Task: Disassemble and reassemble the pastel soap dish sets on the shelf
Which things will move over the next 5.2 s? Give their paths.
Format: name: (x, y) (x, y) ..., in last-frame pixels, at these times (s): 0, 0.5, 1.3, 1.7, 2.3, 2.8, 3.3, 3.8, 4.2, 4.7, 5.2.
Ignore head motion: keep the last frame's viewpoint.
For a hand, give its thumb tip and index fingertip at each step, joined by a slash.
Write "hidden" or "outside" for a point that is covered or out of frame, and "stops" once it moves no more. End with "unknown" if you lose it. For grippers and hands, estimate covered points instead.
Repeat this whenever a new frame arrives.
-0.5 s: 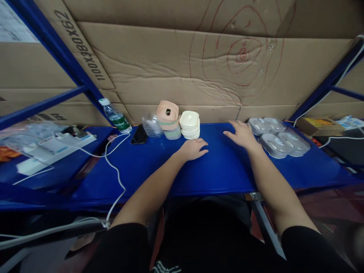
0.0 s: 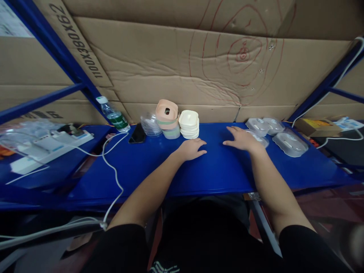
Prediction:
clear soap dish lid: (257, 137) (214, 140) (219, 136) (137, 86) (146, 117) (149, 120) stops
gray slotted soap tray: (258, 140) (214, 143) (212, 145) (212, 145) (212, 145) (212, 145) (211, 144) (211, 144) (211, 141) (212, 135) (180, 149)
left hand: (206, 151)/(206, 144) (207, 152)/(206, 134) (212, 151)/(210, 140) (156, 113)/(148, 111) (151, 120)/(140, 110) (151, 120)/(141, 111) (187, 129)/(185, 124) (209, 156)/(211, 136) (209, 154)/(211, 134) (203, 142)/(205, 132) (175, 135)/(170, 143)
right hand: (224, 142)/(226, 127) (218, 151)/(213, 133) (229, 122)/(226, 129) (228, 121)/(227, 122) (223, 125)/(224, 124) (222, 127)/(222, 125) (216, 156)/(211, 134) (214, 154)/(209, 135) (214, 147)/(212, 131) (222, 134)/(216, 126) (212, 149)/(210, 137)

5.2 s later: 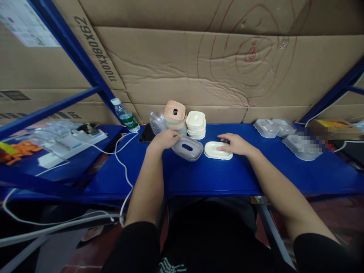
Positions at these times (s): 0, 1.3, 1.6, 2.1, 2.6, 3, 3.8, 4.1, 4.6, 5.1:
gray slotted soap tray: (188, 149) (174, 146) (172, 147) (177, 145) stops
cream soap dish base: (218, 150) (198, 116) (193, 118) stops
clear soap dish lid: (266, 127) (266, 127) (266, 127) (266, 127) (265, 124) (247, 131) (221, 131) (222, 132) (146, 94) (154, 111)
gray slotted soap tray: (266, 129) (266, 129) (266, 129) (266, 129) (264, 127) (246, 134) (219, 146) stops
left hand: (182, 136)/(177, 143) (175, 136)/(169, 136) (176, 136)/(170, 136) (177, 136)/(171, 136) (189, 129)/(183, 137) (212, 145)/(207, 147) (210, 140)/(215, 127) (211, 142)/(210, 139) (157, 114)/(151, 110) (160, 118)/(147, 105)
right hand: (218, 149)/(216, 138) (207, 116)/(207, 112) (200, 118)/(202, 114) (210, 113)/(215, 110) (258, 127)/(264, 124) (243, 132)/(248, 125) (236, 128)/(226, 128) (244, 117)/(226, 123) (230, 123)/(229, 121) (225, 127)/(226, 125)

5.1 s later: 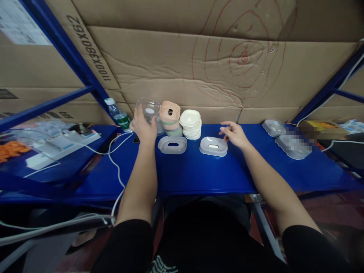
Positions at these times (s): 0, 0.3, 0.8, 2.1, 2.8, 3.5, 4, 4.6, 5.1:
clear soap dish lid: (148, 111) (151, 116) (152, 119) stops
gray slotted soap tray: (213, 146) (213, 146) (212, 145) (213, 138) (180, 141) (172, 142) (167, 143) stops
cream soap dish base: hidden hidden hidden (212, 152) (212, 152) (215, 144) (214, 140) (209, 126) (199, 116)
left hand: (155, 118)/(142, 105) (156, 118)/(143, 106) (174, 120)/(170, 113) (210, 149)/(210, 132) (173, 133)/(167, 141) (164, 134)/(157, 141) (162, 123)/(156, 132) (213, 148)/(214, 137) (200, 132)/(199, 123)
right hand: (219, 128)/(220, 125) (218, 129)/(219, 126) (217, 155)/(212, 135) (218, 143)/(214, 125) (215, 142)/(215, 135) (225, 143)/(221, 138) (225, 142)/(221, 142) (217, 133)/(215, 131) (204, 141)/(208, 119)

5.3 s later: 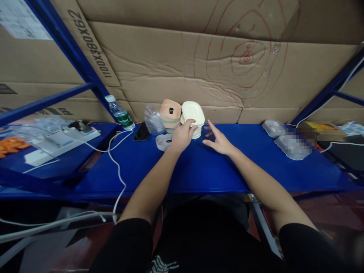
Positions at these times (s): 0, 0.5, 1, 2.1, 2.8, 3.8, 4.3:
clear soap dish lid: (293, 145) (293, 145) (293, 145) (240, 136) (218, 135) (223, 144) (162, 95)
gray slotted soap tray: (293, 147) (293, 147) (293, 147) (240, 139) (217, 146) stops
left hand: (195, 127)/(195, 122) (187, 123)/(190, 118) (191, 124)/(184, 113) (208, 147)/(210, 140) (206, 141)/(213, 127) (214, 153)/(215, 143) (167, 113)/(157, 108)
right hand: (203, 142)/(207, 119) (202, 146)/(204, 124) (209, 141)/(212, 121) (234, 144)/(236, 128) (223, 143)/(217, 128) (230, 133)/(215, 139) (238, 119)/(220, 125)

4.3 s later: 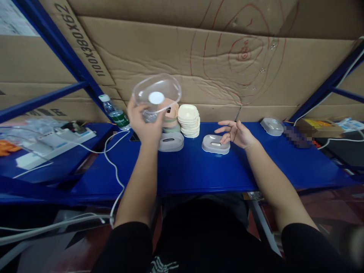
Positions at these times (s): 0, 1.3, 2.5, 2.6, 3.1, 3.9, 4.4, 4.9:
clear soap dish lid: (157, 93) (148, 112) stops
gray slotted soap tray: (216, 144) (216, 144) (208, 139) (209, 139) (210, 137) (162, 135) (165, 137) (169, 136)
left hand: (163, 112)/(153, 107) (137, 107)/(132, 103) (207, 149)/(205, 127) (207, 148)/(204, 126) (206, 146)/(206, 131) (149, 130)/(148, 136) (154, 134)/(153, 142) (154, 126)/(152, 137)
right hand: (236, 118)/(219, 124) (225, 127)/(221, 122) (214, 148)/(208, 130) (214, 146)/(209, 129) (216, 144)/(211, 127) (212, 143)/(210, 135) (214, 145)/(212, 136) (219, 141)/(218, 143)

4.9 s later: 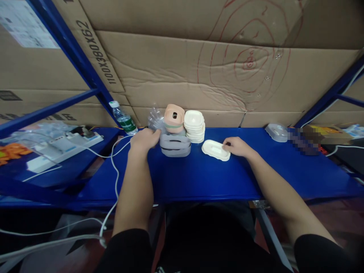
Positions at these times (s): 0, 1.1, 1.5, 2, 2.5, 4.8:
cream soap dish base: (216, 150) (191, 117) stops
clear soap dish lid: (277, 131) (277, 131) (277, 131) (263, 132) (232, 140) (156, 119)
gray slotted soap tray: (277, 133) (277, 133) (277, 133) (262, 134) (232, 143) (229, 149)
left hand: (160, 131)/(158, 142) (169, 129)/(160, 130) (161, 119)/(157, 120) (185, 130)/(185, 130) (193, 135)/(192, 134) (150, 137)/(141, 139)
right hand: (224, 147)/(223, 148) (199, 114)/(201, 116) (236, 122)/(236, 124) (260, 135)/(268, 130) (235, 150)/(233, 135) (221, 133)/(221, 130)

